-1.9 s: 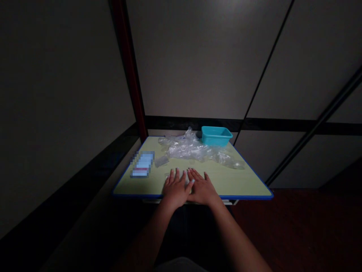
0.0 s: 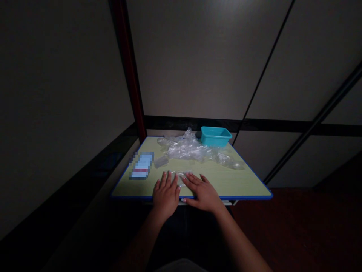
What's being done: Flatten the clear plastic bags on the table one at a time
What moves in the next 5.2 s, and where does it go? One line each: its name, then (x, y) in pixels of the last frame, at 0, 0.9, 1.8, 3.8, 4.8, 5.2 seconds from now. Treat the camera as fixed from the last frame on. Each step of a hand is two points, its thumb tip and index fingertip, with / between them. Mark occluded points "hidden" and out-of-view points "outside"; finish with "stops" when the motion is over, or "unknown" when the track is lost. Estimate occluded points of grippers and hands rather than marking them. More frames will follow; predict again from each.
folded clear plastic bag: (180, 180) (182, 178) (184, 177) (181, 176) (186, 169) (187, 153)
right hand: (184, 202)/(182, 179) (185, 194)/(188, 174) (184, 199)/(191, 172) (190, 168)/(191, 168) (192, 161)/(195, 163) (190, 141)/(192, 144)

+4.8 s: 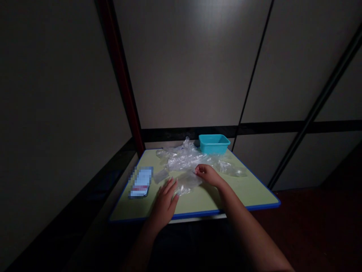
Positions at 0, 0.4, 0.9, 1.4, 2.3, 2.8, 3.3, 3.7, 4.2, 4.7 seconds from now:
folded clear plastic bag: (187, 182) (187, 165) (189, 170) (190, 167) (193, 164) (209, 154) (227, 137) (231, 134) (216, 142) (211, 146)
left hand: (177, 194)/(179, 181) (183, 155)/(185, 154) (188, 163)/(190, 165) (190, 164)/(193, 166) (191, 167)/(194, 168) (205, 153)/(203, 157) (202, 136)/(201, 140) (204, 139)/(203, 140) (206, 143)/(203, 140) (205, 143)/(202, 141)
right hand: (193, 173)/(196, 175) (189, 153)/(191, 155) (189, 157)/(189, 158) (192, 155)/(192, 156) (198, 152)/(200, 154) (217, 147)/(219, 150) (236, 133)/(238, 137) (239, 130)/(242, 134) (227, 136)/(227, 137) (217, 143)/(218, 142)

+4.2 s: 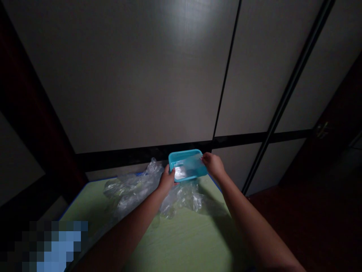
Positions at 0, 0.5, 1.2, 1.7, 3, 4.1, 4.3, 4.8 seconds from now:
crinkled clear plastic bag: hidden hidden hidden hidden hidden (150, 195) (143, 197) (147, 198)
left hand: (176, 168)/(173, 164) (175, 169)/(172, 164) (175, 169)/(172, 163) (176, 168)/(172, 162) (177, 163)/(175, 163) (142, 210)/(145, 207) (143, 219)/(148, 210) (141, 216)/(146, 210)
right hand: (201, 158)/(201, 160) (190, 165)/(192, 163) (190, 165)/(192, 163) (188, 168)/(189, 165) (198, 167)/(198, 168) (160, 193)/(159, 182) (149, 198)/(151, 183) (159, 183)/(161, 175)

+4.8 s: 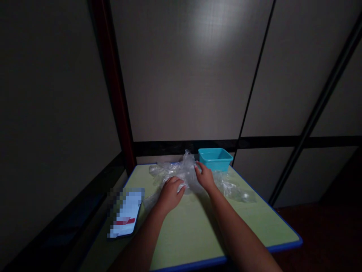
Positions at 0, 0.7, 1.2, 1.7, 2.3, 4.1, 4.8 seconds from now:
crinkled clear plastic bag: (186, 176) (198, 182) (196, 182) (190, 192) (189, 202) (189, 198) (192, 200)
left hand: (184, 186)/(187, 184) (178, 173)/(182, 175) (183, 179)/(190, 177) (179, 176)/(177, 177) (184, 181)/(182, 185) (171, 169)/(175, 176) (191, 186)/(186, 181)
right hand: (194, 166)/(194, 162) (219, 161)/(216, 161) (214, 158)/(207, 162) (212, 162)/(209, 164) (187, 186)/(188, 185) (196, 177)/(197, 185) (197, 173)/(199, 178)

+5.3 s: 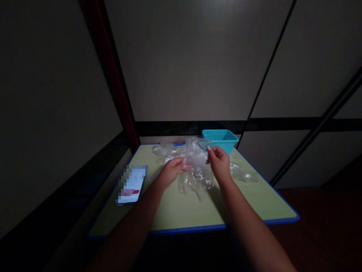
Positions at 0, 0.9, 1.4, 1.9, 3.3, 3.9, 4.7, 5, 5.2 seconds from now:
crinkled clear plastic bag: (196, 168) (191, 172) (190, 175) (196, 175) (186, 192) (192, 191) (196, 192) (192, 191) (191, 195)
left hand: (189, 162)/(190, 159) (184, 157)/(190, 158) (186, 158)/(190, 161) (183, 159)/(181, 162) (211, 236)/(205, 202) (199, 244)/(197, 198) (201, 240)/(198, 191) (240, 248)/(226, 202) (248, 229)/(233, 197)
right hand: (207, 147)/(208, 152) (205, 148)/(204, 157) (206, 147)/(206, 158) (210, 146)/(211, 157) (215, 204)/(213, 200) (205, 231)/(202, 203) (204, 224)/(209, 193) (218, 216)/(207, 197) (217, 214)/(207, 196)

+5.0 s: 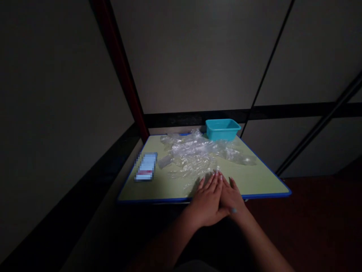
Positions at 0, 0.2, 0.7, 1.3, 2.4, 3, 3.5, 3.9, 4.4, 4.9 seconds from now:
crinkled clear plastic bag: (195, 172) (195, 175) (194, 174) (194, 172) (191, 172) (192, 171) (192, 172) (188, 171) stops
left hand: (233, 210)/(224, 178) (240, 198)/(230, 175) (230, 189)/(215, 172) (204, 200)/(192, 181) (224, 185)/(215, 169) (203, 180)/(196, 168) (184, 178)/(177, 167) (182, 179)/(174, 166) stops
right hand: (218, 192)/(209, 177) (217, 191)/(209, 177) (217, 192)/(208, 177) (214, 201)/(211, 174) (213, 197)/(209, 176) (214, 199)/(213, 176) (214, 199)/(213, 176) (196, 185)/(201, 167) (183, 181)/(185, 167) (183, 183)/(186, 169)

